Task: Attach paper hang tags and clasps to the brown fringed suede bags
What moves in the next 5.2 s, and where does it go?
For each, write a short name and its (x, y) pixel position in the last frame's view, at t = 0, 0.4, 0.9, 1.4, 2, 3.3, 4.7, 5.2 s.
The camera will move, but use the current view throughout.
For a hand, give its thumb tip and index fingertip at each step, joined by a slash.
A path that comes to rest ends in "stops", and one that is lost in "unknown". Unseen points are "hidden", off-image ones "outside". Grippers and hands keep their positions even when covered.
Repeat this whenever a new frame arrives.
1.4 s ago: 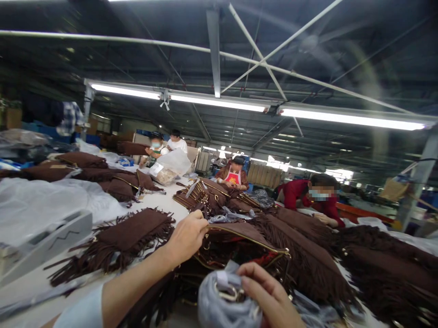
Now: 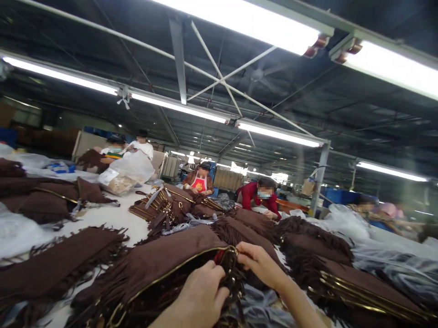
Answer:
brown fringed suede bag: (171, 264) (169, 268) (188, 261) (184, 261) (192, 242) (167, 260) stops
left hand: (223, 289)/(225, 285) (235, 279)/(233, 268) (144, 298)/(145, 302) (136, 309)/(167, 288) (171, 251)/(174, 251) (203, 306)/(203, 304) unknown
right hand: (239, 258)/(237, 263) (239, 266)/(244, 276) (245, 254)/(249, 263) (243, 251)/(243, 258) (245, 255)/(245, 256) (278, 304)/(277, 315) outside outside

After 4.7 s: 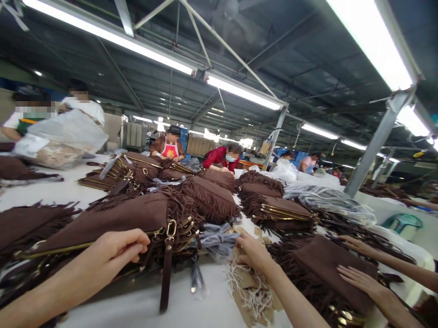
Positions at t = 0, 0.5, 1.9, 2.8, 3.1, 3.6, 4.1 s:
right hand: (240, 260)/(237, 250) (244, 242)/(245, 247) (233, 288)/(230, 285) (173, 300)/(164, 278) (171, 267)/(178, 277) (184, 220)/(182, 225) (185, 214)/(184, 221)

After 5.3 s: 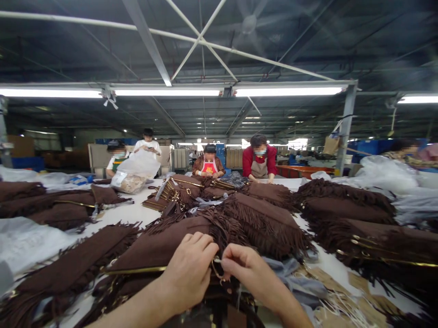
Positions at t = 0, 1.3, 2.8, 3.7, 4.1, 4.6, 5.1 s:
brown paper hang tag: (236, 318) hidden hidden (215, 310) (213, 311) (212, 295) (211, 281)
left hand: (207, 270)/(218, 260) (200, 238)/(200, 245) (204, 250)/(206, 255) (183, 263)/(194, 258) (196, 259)/(194, 268) (209, 237)/(208, 243) (208, 256)/(207, 268)
right hand: (227, 264)/(229, 275) (215, 251)/(216, 265) (213, 257)/(210, 269) (207, 266)/(208, 273) (206, 268)/(202, 269) (212, 252)/(210, 257) (215, 246)/(214, 258)

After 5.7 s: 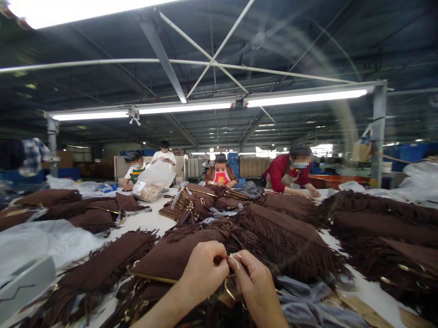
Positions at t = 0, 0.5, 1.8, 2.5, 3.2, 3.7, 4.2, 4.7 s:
brown fringed suede bag: (178, 257) (176, 256) (176, 254) (173, 254) (175, 256) (182, 270) (176, 258) (187, 265)
brown paper hang tag: (228, 295) (229, 298) hidden (230, 268) (224, 270) (220, 265) (226, 251) (192, 224)
left hand: (223, 263)/(224, 272) (228, 266)/(227, 274) (218, 263)/(214, 259) (210, 254)/(210, 253) (218, 269)/(227, 280) (214, 261)/(225, 260) (226, 273)/(227, 281) (192, 217)/(188, 226)
right hand: (231, 258)/(232, 274) (231, 256)/(229, 268) (236, 286)/(228, 283) (240, 268)/(233, 261) (220, 264)/(223, 268) (221, 259)/(226, 266) (229, 256)/(233, 263) (225, 264)/(217, 257)

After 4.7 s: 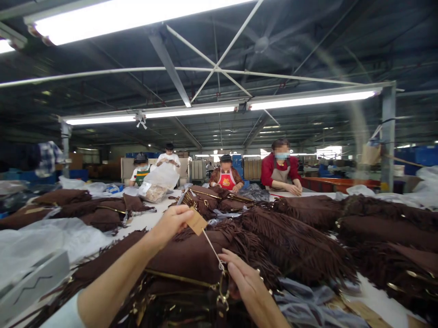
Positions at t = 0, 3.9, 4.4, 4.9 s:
brown fringed suede bag: (192, 260) outside hidden hidden
left hand: (197, 215)/(193, 224) outside unknown

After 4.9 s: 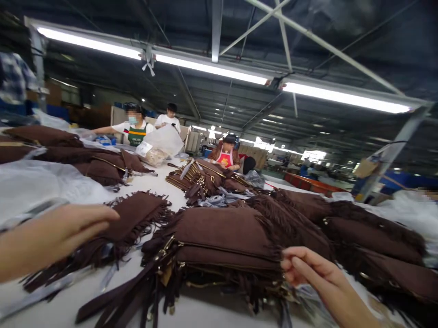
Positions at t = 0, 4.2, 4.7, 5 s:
stack of brown bags with plastic-wrapped straps: hidden (237, 264) (226, 265) hidden
right hand: (293, 258)/(283, 257) (232, 226)/(220, 220) (253, 256)/(241, 241) (303, 262)/(293, 249)

